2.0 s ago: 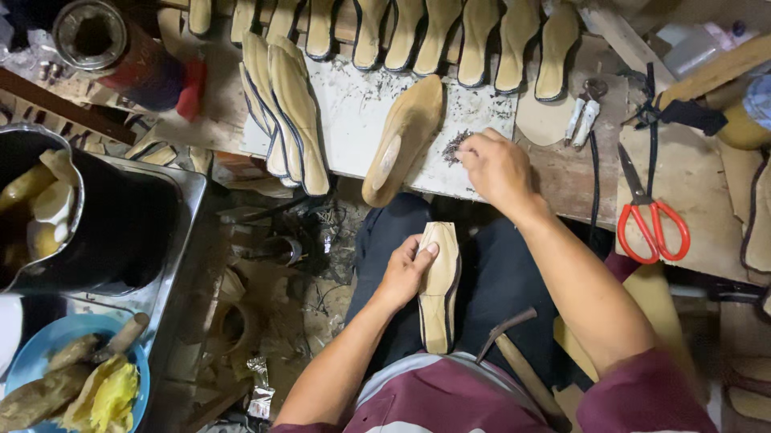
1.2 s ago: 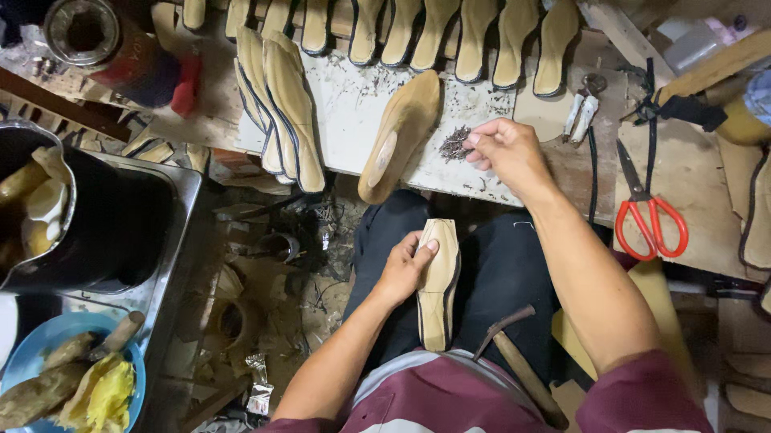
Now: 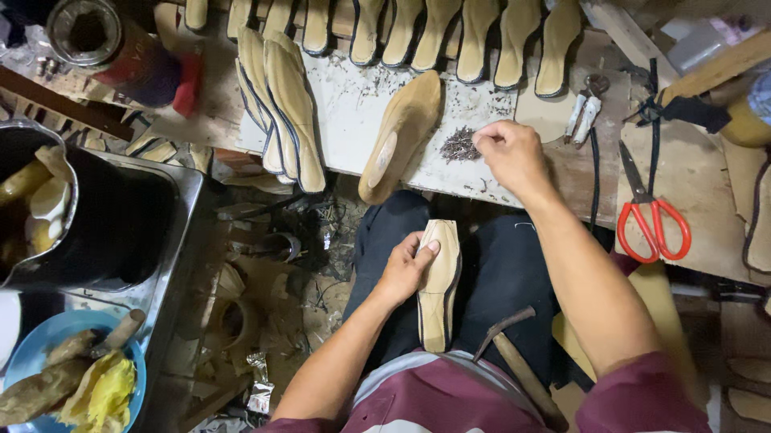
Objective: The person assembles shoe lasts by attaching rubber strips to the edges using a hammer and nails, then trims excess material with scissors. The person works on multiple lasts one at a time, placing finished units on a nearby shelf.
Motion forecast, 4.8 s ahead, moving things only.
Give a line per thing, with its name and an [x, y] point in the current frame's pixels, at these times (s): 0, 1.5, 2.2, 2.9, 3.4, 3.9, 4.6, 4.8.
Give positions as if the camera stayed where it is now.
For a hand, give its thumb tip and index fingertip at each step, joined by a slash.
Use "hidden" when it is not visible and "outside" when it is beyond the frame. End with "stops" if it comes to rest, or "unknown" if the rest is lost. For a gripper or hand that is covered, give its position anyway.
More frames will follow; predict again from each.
wooden shoe last with tan insole: [437, 285] [484, 298] [480, 297] [475, 292] [473, 292] stops
hammer with wooden handle: [514, 358] [514, 358] [514, 358] [536, 344] [531, 313] [533, 304] [529, 308] [526, 323]
small metal nail: [476, 140] [520, 268] [502, 270] [497, 267] [493, 265] hidden hidden hidden
left hand: [436, 244]/[440, 242] [515, 267]/[513, 259] [499, 272]/[506, 265] [491, 267]/[497, 266] [489, 267]/[493, 266] [494, 276]/[491, 258] [491, 275]/[487, 251] [492, 275]/[489, 247]
right hand: [476, 140]/[478, 141] [526, 268]/[521, 269] [507, 268]/[510, 270] [534, 357]/[556, 324] [523, 323]/[537, 297] [525, 318]/[544, 285] [519, 320]/[531, 292] [516, 342]/[530, 312]

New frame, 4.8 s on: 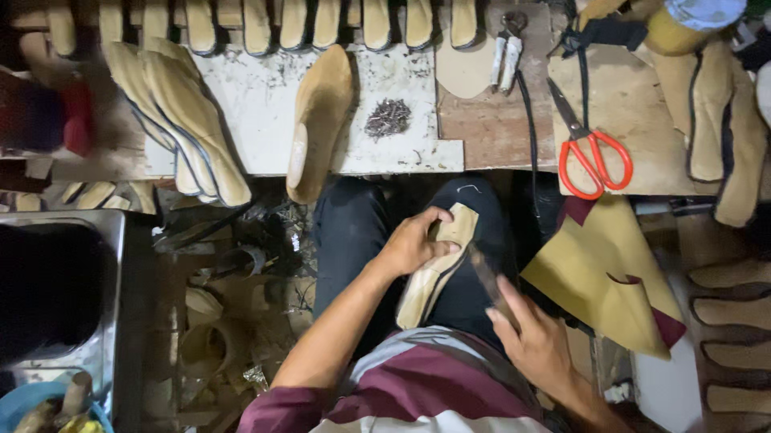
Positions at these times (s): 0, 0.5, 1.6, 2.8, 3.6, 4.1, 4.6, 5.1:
wooden shoe last with tan insole: [435, 268] [432, 265] [391, 296] [410, 317] [420, 321] [438, 315] [432, 277] [311, 234]
hammer with wooden handle: [500, 295] [512, 333] [512, 333] [512, 333] [512, 333] [512, 333] [512, 333] hidden
red-handled scissors: [584, 141] [584, 141] [456, 296] [460, 295] [470, 293] [508, 251] [564, 214] [459, 271]
left hand: [457, 250]/[448, 220] [455, 264]/[445, 208] [360, 229]/[372, 222] [388, 261]/[401, 249] [405, 269]/[413, 261] [434, 259]/[446, 239] [414, 248]/[439, 221] [389, 253]/[378, 223]
right hand: [494, 316]/[501, 281] [540, 267]/[550, 248] [450, 316]/[465, 304] [452, 315]/[469, 299] [468, 309]/[484, 295] [479, 278]/[492, 256] [523, 225]/[514, 230] [438, 298]/[450, 283]

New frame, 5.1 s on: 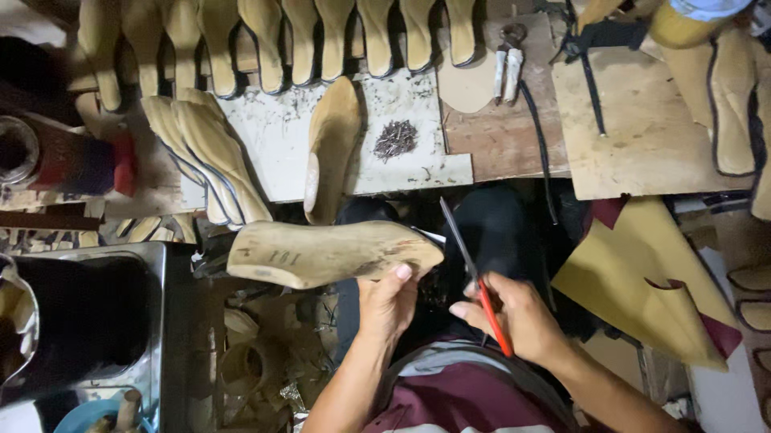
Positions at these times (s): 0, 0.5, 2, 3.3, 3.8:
wooden shoe last with tan insole: [331, 254] [328, 270] [320, 268] [416, 279] [390, 258]
red-handled scissors: [477, 283] [470, 295] [469, 305] [519, 224] [515, 186]
left hand: [405, 268]/[394, 239] [406, 290]/[401, 261] [392, 289]/[392, 260] [304, 295]/[345, 268] [300, 315]/[320, 263]
right hand: [457, 311]/[469, 296] [462, 317]/[480, 300] [462, 321]/[487, 317] [500, 264]/[499, 250] [495, 219]/[495, 206]

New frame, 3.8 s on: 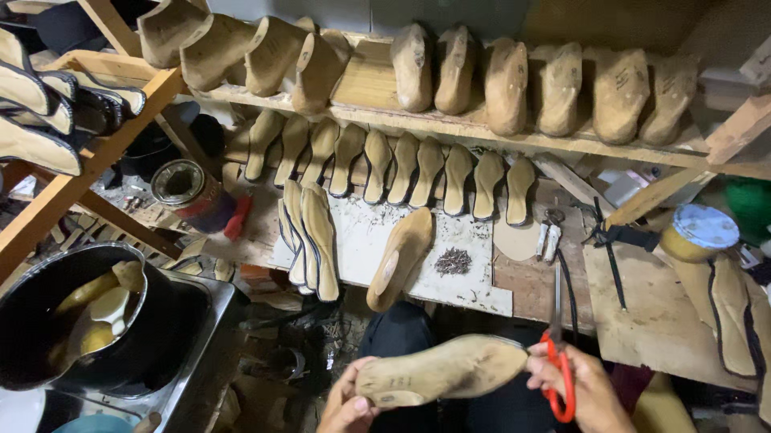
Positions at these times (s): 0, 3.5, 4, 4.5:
red-handled scissors: [557, 339] [597, 285] stops
right hand: [537, 363]/[536, 353] [588, 294]/[608, 271] [593, 296]/[613, 280] [595, 297]/[614, 284]

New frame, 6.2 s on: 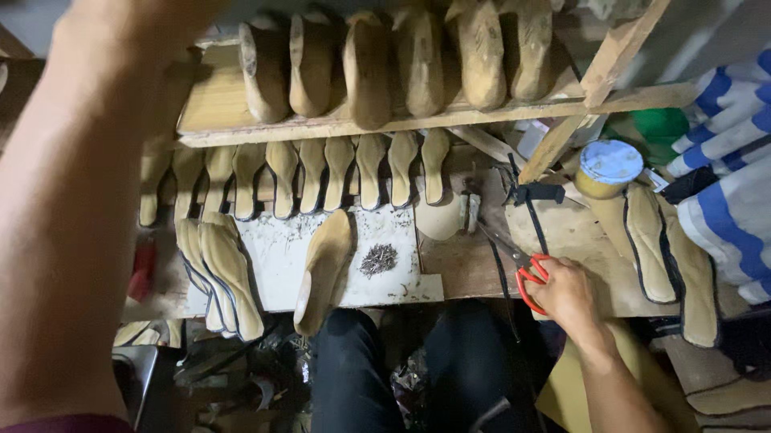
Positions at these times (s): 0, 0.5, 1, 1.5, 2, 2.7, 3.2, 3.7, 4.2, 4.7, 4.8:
bare wooden shoe last: hidden hidden [214, 101] [407, 367] [411, 394] [415, 383] [403, 378] [388, 377] [415, 319] [424, 313] [434, 313]
right hand: [526, 276]/[538, 260] [487, 342]/[494, 325] [453, 385]/[453, 370] [472, 352]/[472, 335] [462, 393]/[450, 360] [467, 390]/[458, 355] [444, 392]/[450, 351] [437, 403]/[439, 369] [474, 357]/[484, 332] [465, 334]/[483, 295] [469, 329]/[475, 293]

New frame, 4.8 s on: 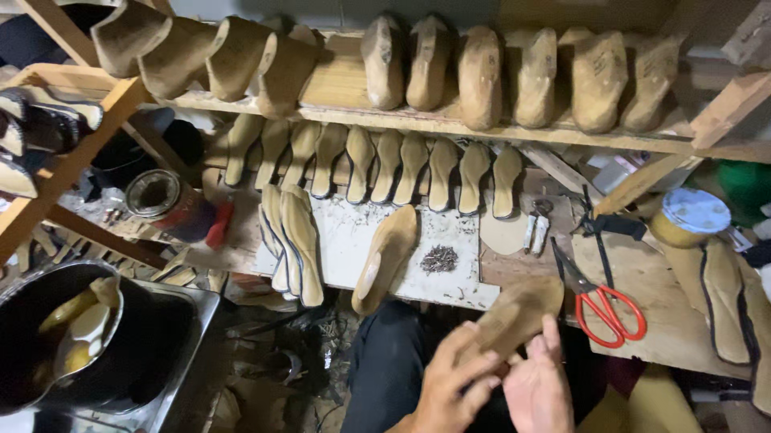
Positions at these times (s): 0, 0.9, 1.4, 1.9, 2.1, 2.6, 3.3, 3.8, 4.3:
bare wooden shoe last: [516, 318] [653, 309] [670, 318] [653, 295] [658, 312] stops
bare wooden shoe last: [385, 259] [385, 259] [381, 260] [463, 370] [459, 393] [444, 377] [444, 371] [465, 377] [444, 355]
tan insole with black edging: [302, 247] [302, 247] [302, 247] [302, 247] [302, 247] [302, 247] [494, 398] [524, 369] [477, 363]
left hand: [492, 380]/[491, 354] [397, 272]/[376, 229] [368, 282]/[360, 269] [415, 366]/[420, 353] [425, 379]/[426, 366] [314, 312]/[324, 316] [421, 413]/[424, 431] [421, 401]/[434, 357] [415, 374]/[409, 331]
right hand: [540, 343]/[544, 312] [614, 349]/[664, 304] [655, 331]/[689, 297] [641, 335]/[657, 320] [541, 370]/[545, 347] [499, 391]/[500, 367] [477, 429]/[479, 410] [516, 386]/[522, 359] [454, 376]/[452, 353]

